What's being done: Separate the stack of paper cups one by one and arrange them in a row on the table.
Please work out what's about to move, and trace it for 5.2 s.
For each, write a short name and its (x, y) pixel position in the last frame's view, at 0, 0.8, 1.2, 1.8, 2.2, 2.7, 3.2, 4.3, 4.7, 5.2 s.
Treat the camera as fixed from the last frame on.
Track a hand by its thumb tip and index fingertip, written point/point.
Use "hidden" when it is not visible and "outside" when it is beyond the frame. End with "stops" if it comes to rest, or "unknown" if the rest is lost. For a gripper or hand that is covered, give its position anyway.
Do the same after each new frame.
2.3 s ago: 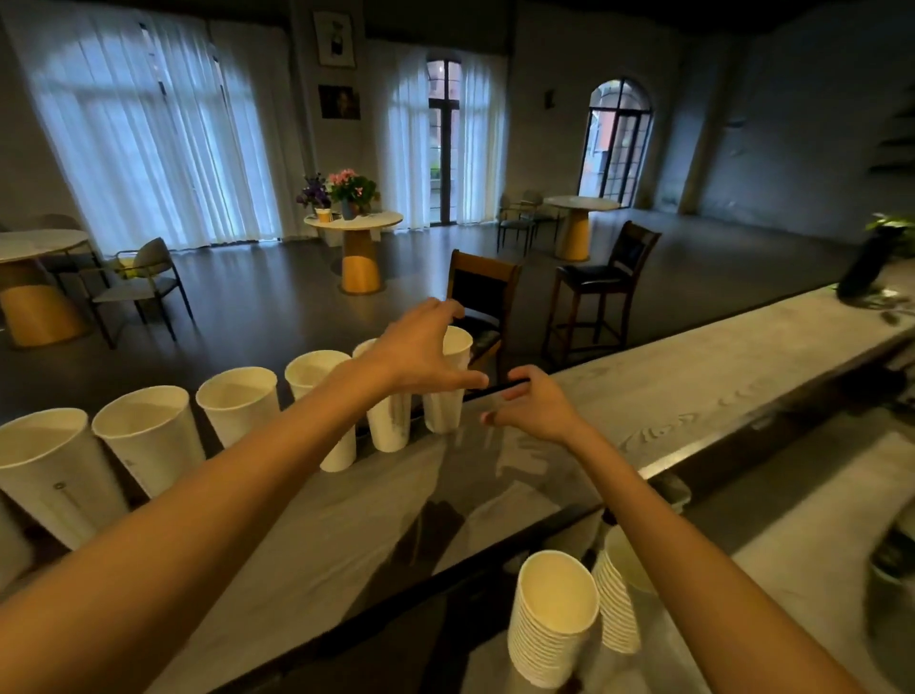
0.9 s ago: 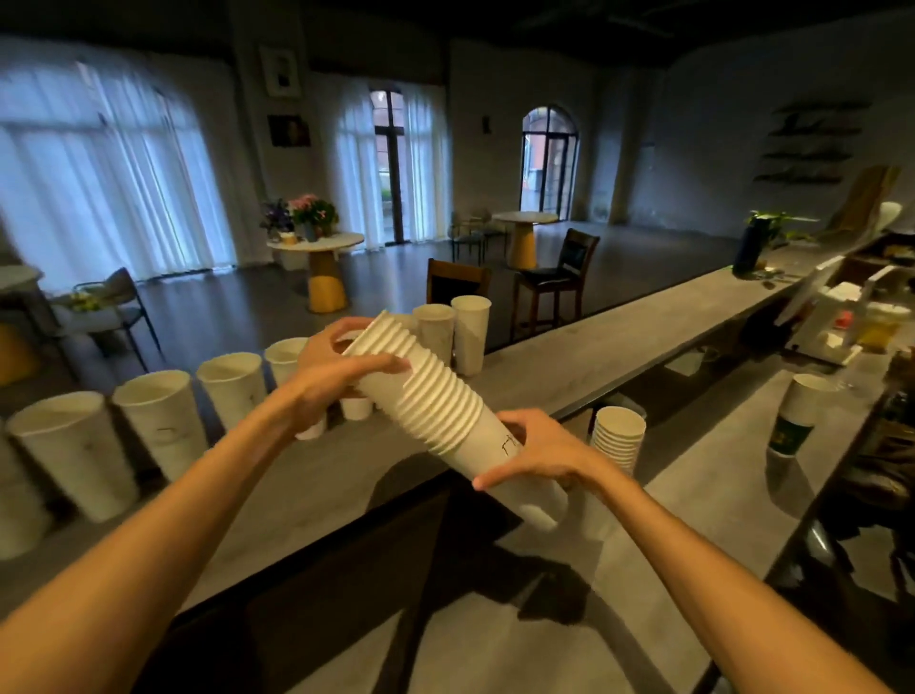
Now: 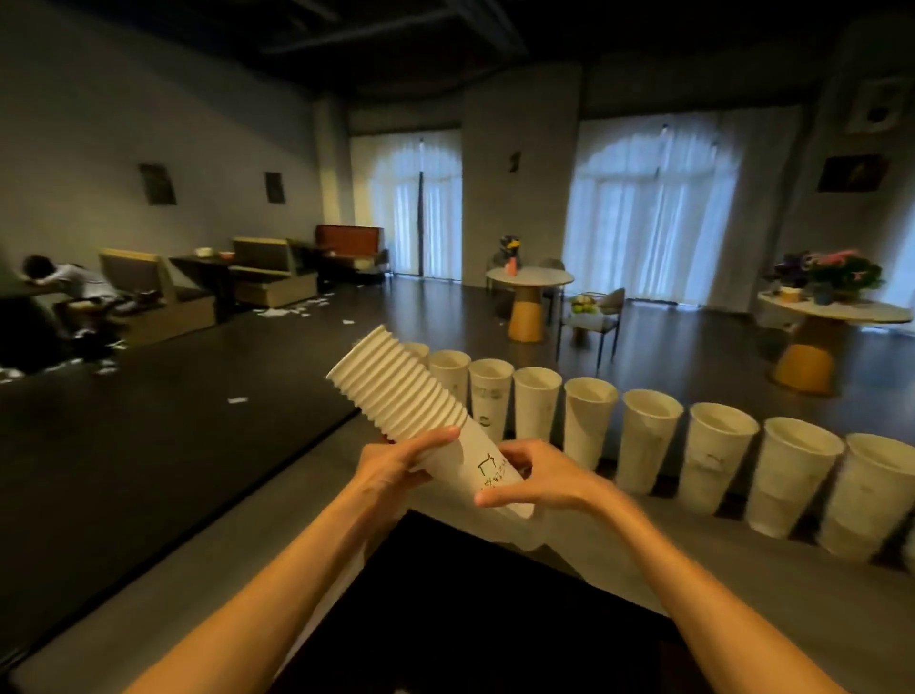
stack of white paper cups: (429, 422) (238, 317) (267, 358) (348, 372) (326, 324) (327, 340) (401, 364) (433, 366) (449, 335) (425, 329)
white paper cup: hidden hidden hidden hidden (398, 427) (391, 413) (383, 399) stops
white paper cup: hidden hidden hidden hidden hidden hidden hidden hidden (474, 418) (464, 443)
left hand: (470, 435)/(446, 429) (237, 304)/(223, 314) (253, 340)/(263, 338) (326, 344)/(332, 342) (332, 325)/(322, 313) (318, 327)/(318, 319) (385, 343)/(388, 334) (423, 344)/(430, 329) (461, 339)/(451, 326) (428, 310)/(421, 300)
right hand: (485, 497)/(483, 461) (335, 402)/(365, 378) (330, 400)/(351, 385) (372, 370)/(352, 393) (368, 427)/(396, 397) unknown

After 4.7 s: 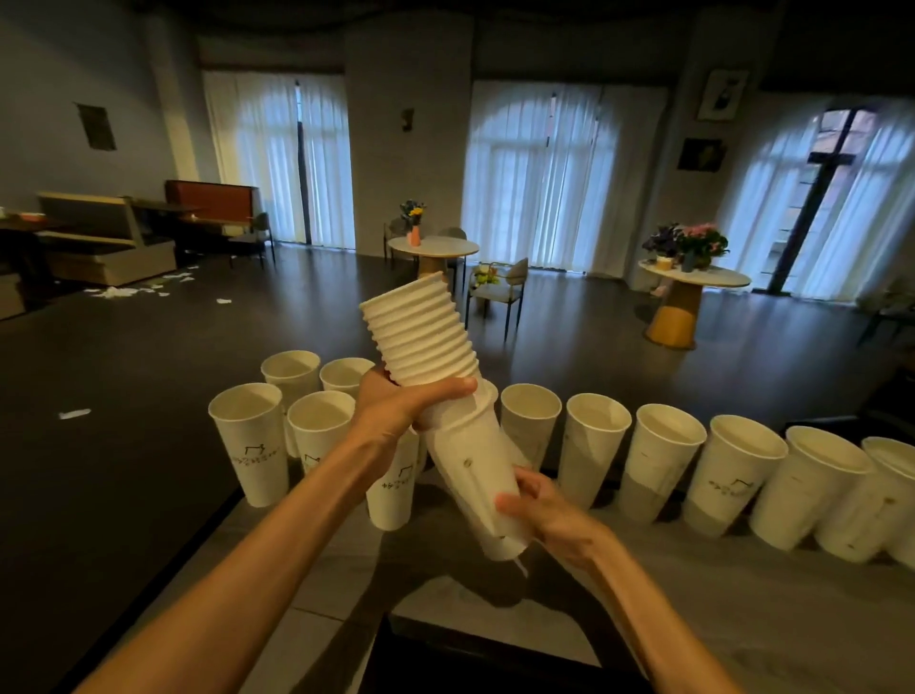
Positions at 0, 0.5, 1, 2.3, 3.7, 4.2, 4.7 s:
stack of white paper cups: (432, 365) (401, 363) (537, 445) (614, 460) (728, 470) (776, 413) (764, 394)
white paper cup: (483, 486) (454, 506) (466, 484) stops
white paper cup: hidden hidden hidden hidden hidden (763, 554) (691, 536)
left hand: (474, 385)/(433, 351) (421, 343)/(394, 318) (558, 413)/(534, 382) (628, 419)/(591, 383) (778, 423)/(718, 378) (867, 437)/(751, 373) (831, 353)/(736, 306)
right hand: (486, 505)/(478, 470) (452, 528)/(464, 468) (582, 455)/(513, 488) (611, 505)/(594, 516) (688, 512)/(664, 522) (806, 574)/(735, 496) (680, 549)/(681, 500)

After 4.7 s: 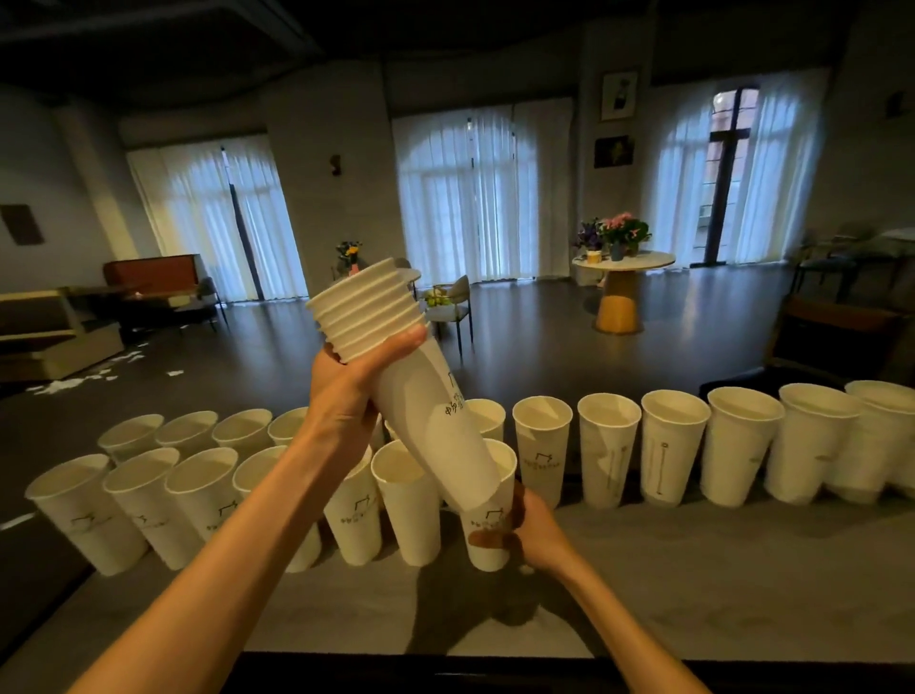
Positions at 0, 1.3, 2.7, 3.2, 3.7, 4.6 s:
stack of white paper cups: (405, 384) (487, 366) (623, 342) (650, 412) (737, 479) (718, 379)
white paper cup: hidden (569, 518) (557, 500) stops
white paper cup: hidden hidden (668, 512) (636, 540) (633, 500) (633, 500)
left hand: (419, 342)/(391, 312) (492, 323)/(458, 300) (656, 285)/(567, 275) (682, 340)/(618, 317) (759, 407)/(694, 366) (718, 317)/(667, 304)
right hand: (470, 529)/(486, 483) (543, 522)/(568, 469) (661, 545)/(664, 479) (664, 529)/(656, 505) (775, 461)/(680, 484) (705, 530)/(702, 473)

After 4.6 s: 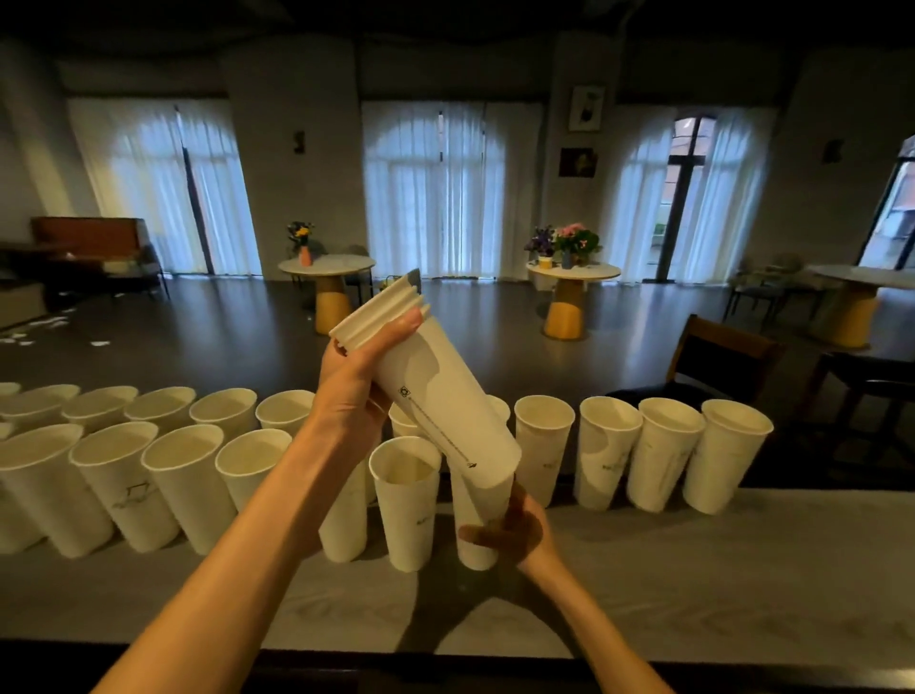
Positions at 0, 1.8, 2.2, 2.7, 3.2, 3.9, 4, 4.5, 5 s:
stack of white paper cups: (426, 384) (676, 479) (661, 434) (636, 396) (778, 498) (763, 469) (753, 493) (709, 509) (712, 517)
white paper cup: (482, 518) (485, 498) stops
white paper cup: hidden hidden (688, 516) (630, 514) stops
white paper cup with green lettering: hidden hidden hidden hidden hidden (809, 521) (803, 517) (775, 507) (779, 505)
left hand: (414, 323)/(397, 307) (702, 399)/(665, 386) (705, 405)/(643, 367) (631, 327)/(598, 325) (828, 417)/(772, 392) (851, 460)/(765, 391) (840, 484)/(761, 406) (774, 504)/(719, 429) (778, 499)/(719, 424)
right hand: (453, 530)/(481, 476) (660, 480)/(610, 495) (692, 537)/(665, 479) (607, 542)/(620, 495) (814, 474)/(711, 494) (781, 545)/(811, 514) (774, 543)/(805, 512) (751, 537)/(786, 501) (761, 556)/(792, 509)

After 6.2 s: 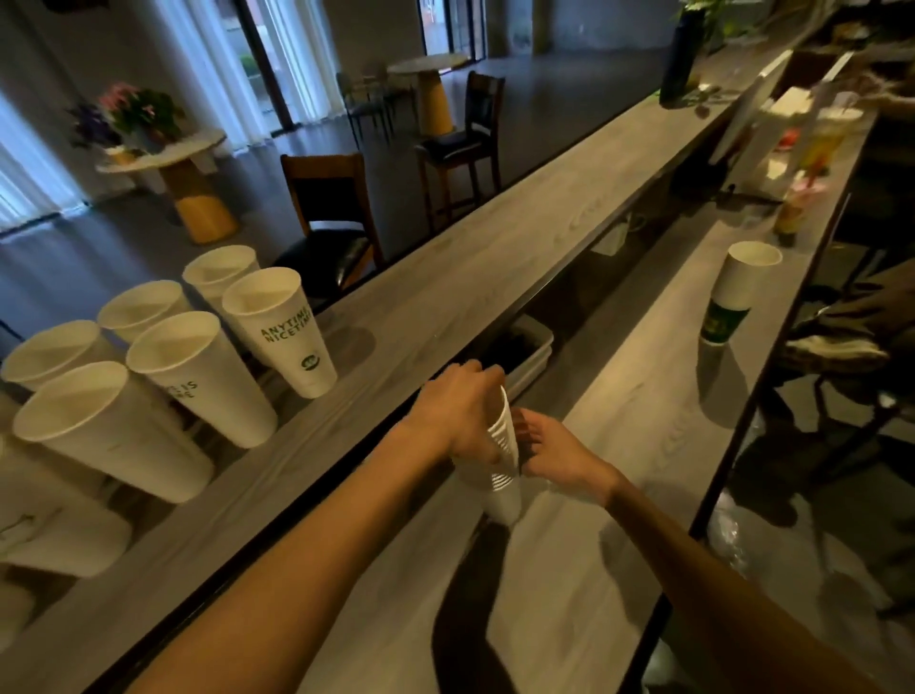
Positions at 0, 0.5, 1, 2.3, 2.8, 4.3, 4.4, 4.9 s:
stack of white paper cups: (495, 455) outside hidden hidden hidden hidden hidden hidden
left hand: (498, 457)/(500, 381) (120, 674)/outside unknown
right hand: (511, 476)/(495, 430) (311, 651)/(335, 528) outside unknown

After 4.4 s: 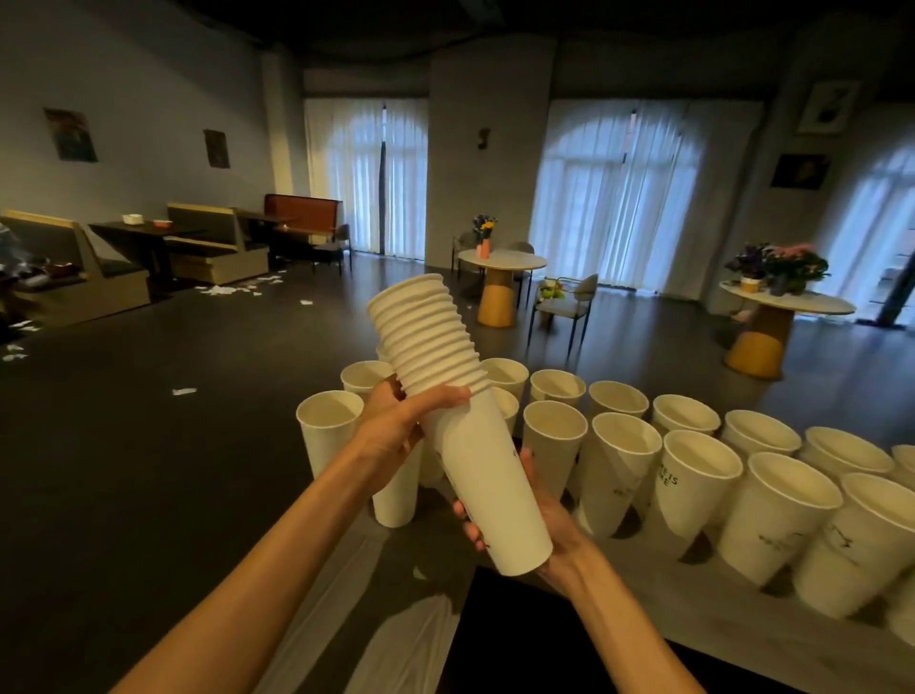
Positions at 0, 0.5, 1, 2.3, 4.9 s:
stack of white paper cups: (460, 425) (404, 329) (541, 433) (656, 477) (913, 559)
left hand: (472, 403)/(446, 365) (457, 346)/(378, 290) (565, 407)/(522, 361) (712, 443)/(645, 388) outside
right hand: (505, 457)/(449, 482) (439, 518)/(470, 469) (553, 459)/(501, 478) (687, 484)/(603, 507) (895, 551)/(834, 569)

